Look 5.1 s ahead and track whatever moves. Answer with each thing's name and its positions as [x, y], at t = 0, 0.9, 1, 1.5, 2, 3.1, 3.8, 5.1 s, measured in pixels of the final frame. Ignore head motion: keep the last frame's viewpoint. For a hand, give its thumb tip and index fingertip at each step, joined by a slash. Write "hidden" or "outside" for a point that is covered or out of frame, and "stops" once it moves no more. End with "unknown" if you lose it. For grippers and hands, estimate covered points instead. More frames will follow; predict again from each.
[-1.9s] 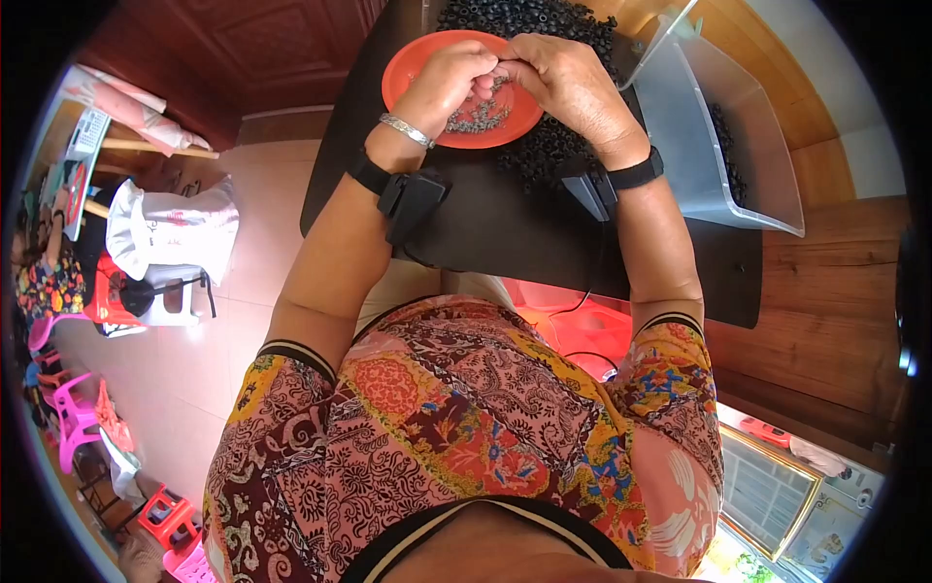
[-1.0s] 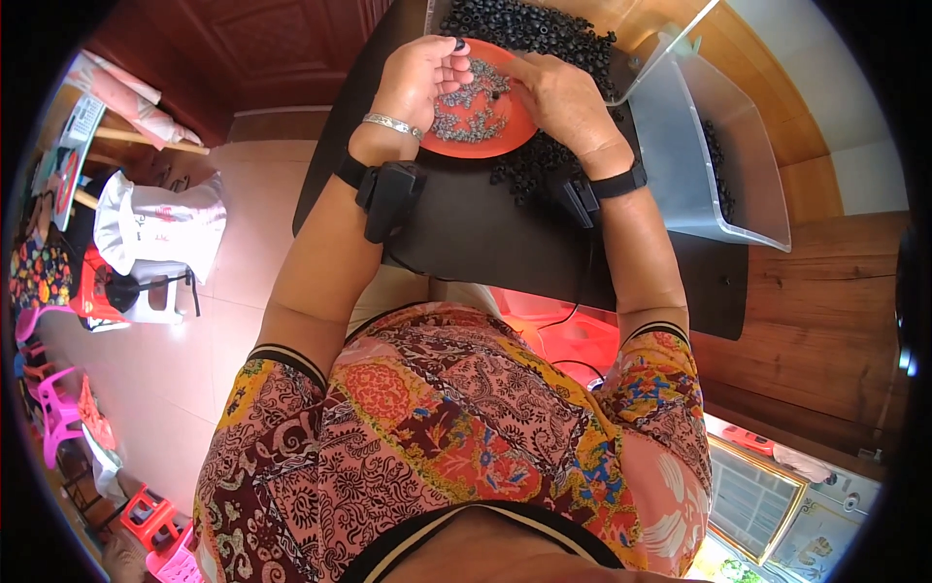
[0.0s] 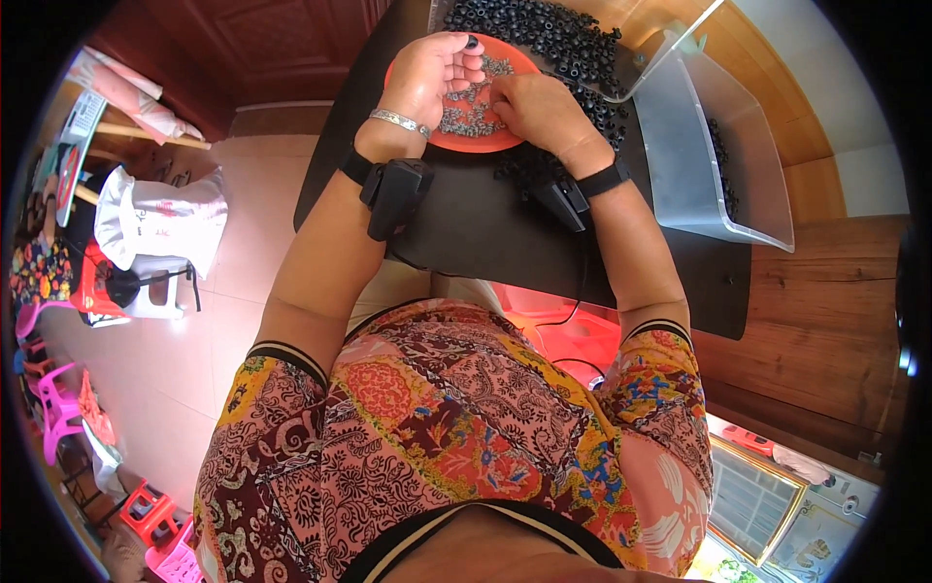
small black plastic cap: [485, 50] [510, 70] [508, 70] [468, 40] [476, 45] [497, 62] [493, 58] [487, 69]
small black plastic insert: [506, 94] [506, 94] [506, 94] [506, 94] hidden [517, 52] [500, 51] hidden
right hand: [498, 107]/[503, 103] [521, 58]/[517, 54] [521, 63]/[515, 58] [524, 71]/[524, 63] [508, 95]/[505, 85] [516, 61]/[507, 55] [503, 70]/[498, 48] [495, 81]/[498, 62]

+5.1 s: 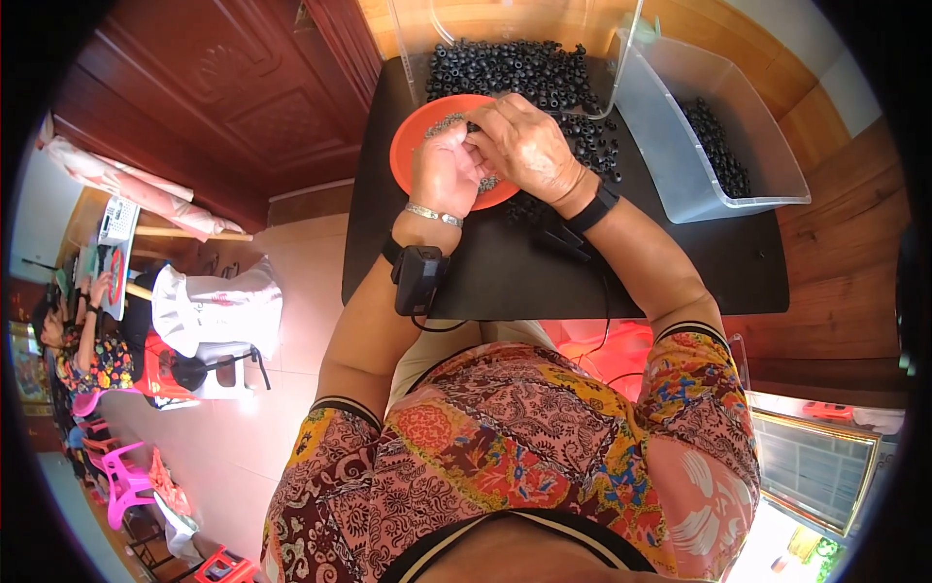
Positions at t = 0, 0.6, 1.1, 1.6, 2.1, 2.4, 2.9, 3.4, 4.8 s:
right hand: [481, 138]/[476, 120] [480, 126]/[480, 114] [485, 119]/[479, 112] [481, 132]/[477, 115] [482, 134]/[480, 111] [482, 135]/[480, 113] [480, 136]/[481, 114] [482, 133]/[480, 109] [484, 110]/[476, 110]

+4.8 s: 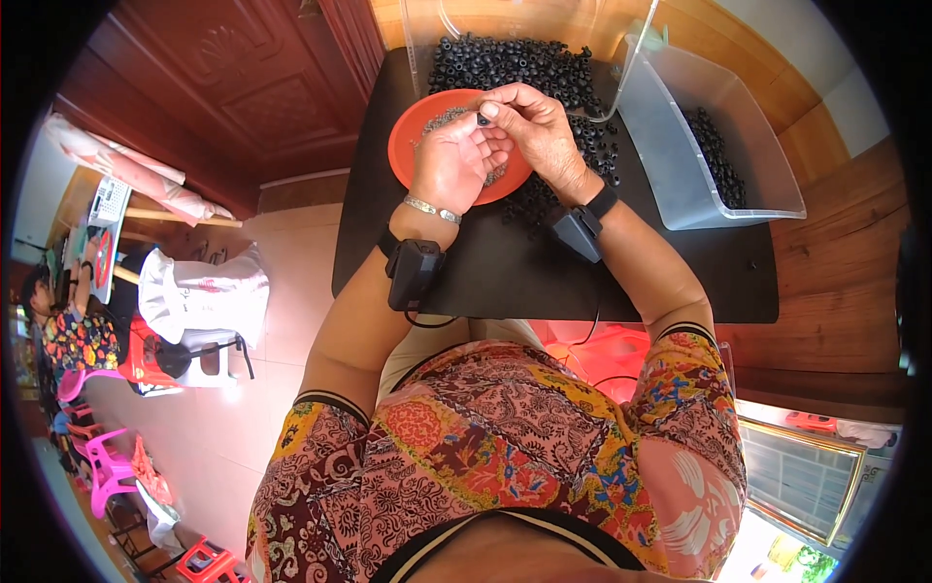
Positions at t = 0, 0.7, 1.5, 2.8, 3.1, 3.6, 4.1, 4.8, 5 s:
small black plastic cap: hidden hidden hidden hidden hidden [528, 108] [500, 118] [495, 115] [480, 105]
left hand: [471, 110]/[494, 113] [463, 113]/[485, 115] [463, 109]/[483, 110] [454, 109]/[474, 117] [456, 109]/[475, 116] [472, 113]/[492, 123] [485, 115]/[504, 117] [479, 113]/[491, 115] [463, 102]/[486, 107]
right hand: [489, 106]/[481, 105] [479, 134]/[483, 111] [478, 132]/[485, 108] [577, 110]/[575, 105] [582, 125]/[575, 118] [537, 114]/[521, 93] [506, 128]/[492, 103] [500, 124]/[495, 108] [496, 115]/[492, 101]

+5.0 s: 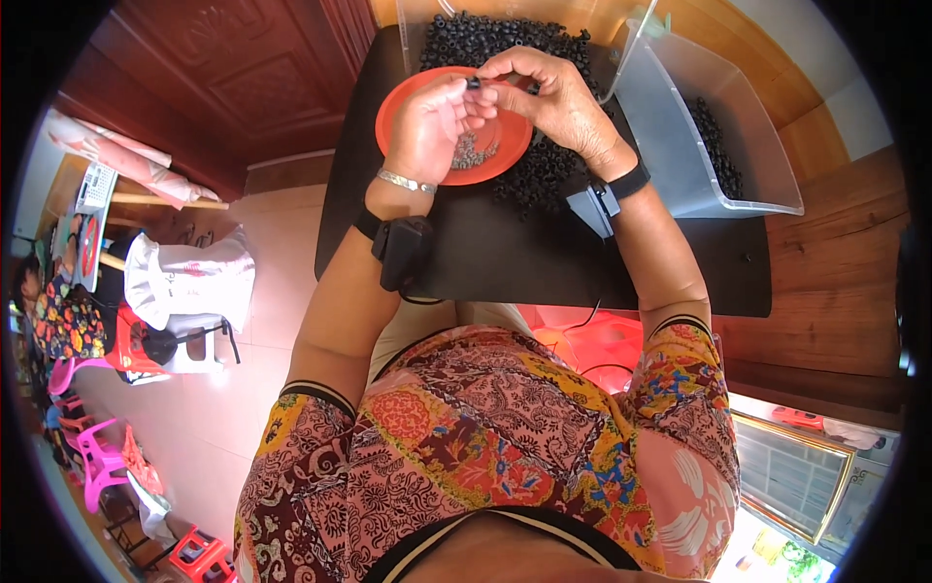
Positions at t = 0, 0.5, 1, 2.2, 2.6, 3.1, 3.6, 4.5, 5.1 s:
small black plastic cap: [473, 83] [440, 74] [435, 74] [438, 76] [435, 79] [470, 91] [463, 89] [450, 86] [470, 92]
left hand: [455, 79]/[479, 86] [424, 72]/[449, 77] [419, 72]/[444, 76] [423, 74]/[448, 79] [422, 77]/[443, 82] [456, 88]/[477, 98] [446, 88]/[469, 87] [436, 84]/[453, 93] [454, 90]/[475, 99]
right hand: [489, 93]/[486, 79] [493, 130]/[483, 126] [479, 136]/[469, 131] [483, 134]/[475, 124] [479, 120]/[476, 116] [481, 82]/[473, 76] [467, 92]/[464, 84] [554, 116]/[544, 109] [528, 72]/[513, 63]

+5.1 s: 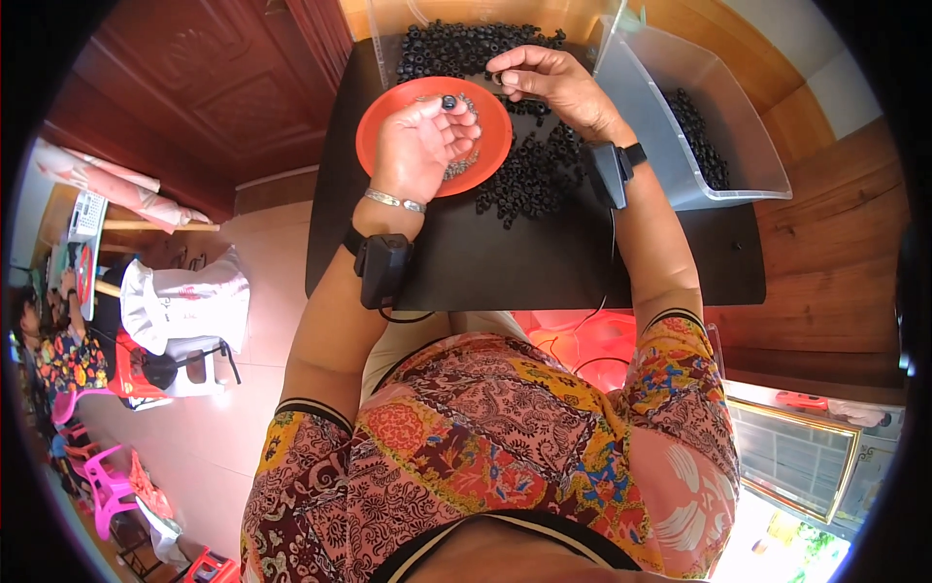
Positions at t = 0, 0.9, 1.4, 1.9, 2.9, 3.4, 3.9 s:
small black plastic insert: [497, 77] [460, 92] hidden hidden hidden hidden hidden
right hand: [506, 77]/[490, 69] [468, 94]/[456, 87] [459, 104]/[453, 94] [457, 112]/[454, 92] [463, 97]/[461, 98] [456, 112]/[457, 92] [462, 118]/[467, 92]

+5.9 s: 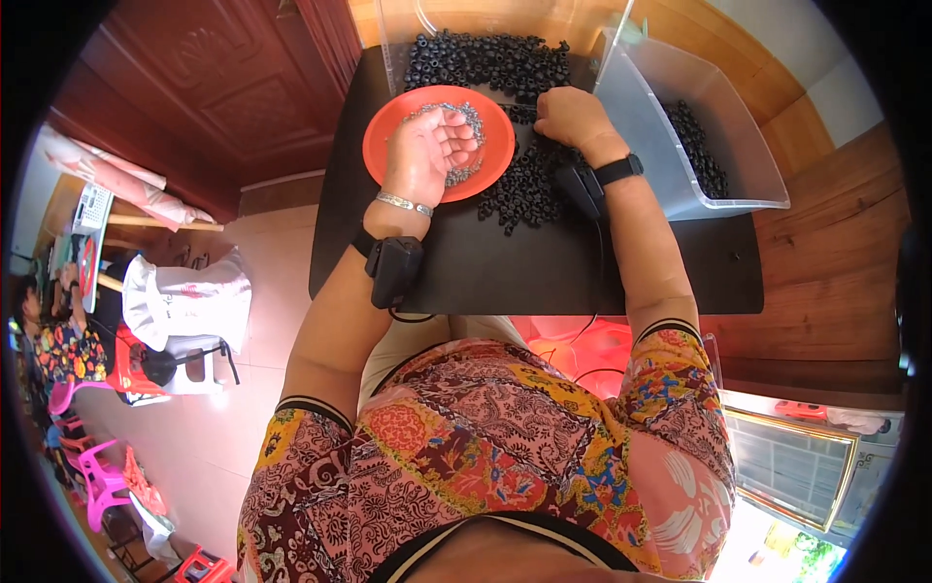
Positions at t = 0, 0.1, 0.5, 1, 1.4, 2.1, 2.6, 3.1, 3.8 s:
small black plastic cap: hidden hidden [467, 112] [459, 110] [464, 111] [459, 108] [464, 110] [412, 87] [400, 90]
left hand: [434, 110]/[455, 119] [440, 111]/[461, 121] [453, 109]/[470, 117] [445, 106]/[469, 108] [449, 108]/[471, 110] [441, 103]/[462, 97] [448, 106]/[467, 105] [397, 86]/[419, 92] [386, 90]/[409, 94]
right hand: [544, 123]/[547, 119] [536, 119]/[541, 113] [476, 120]/[475, 105] [470, 121]/[469, 101] [469, 122]/[466, 102] [465, 126]/[461, 100] [467, 124]/[463, 102] [468, 118]/[461, 107] [475, 142]/[462, 137]

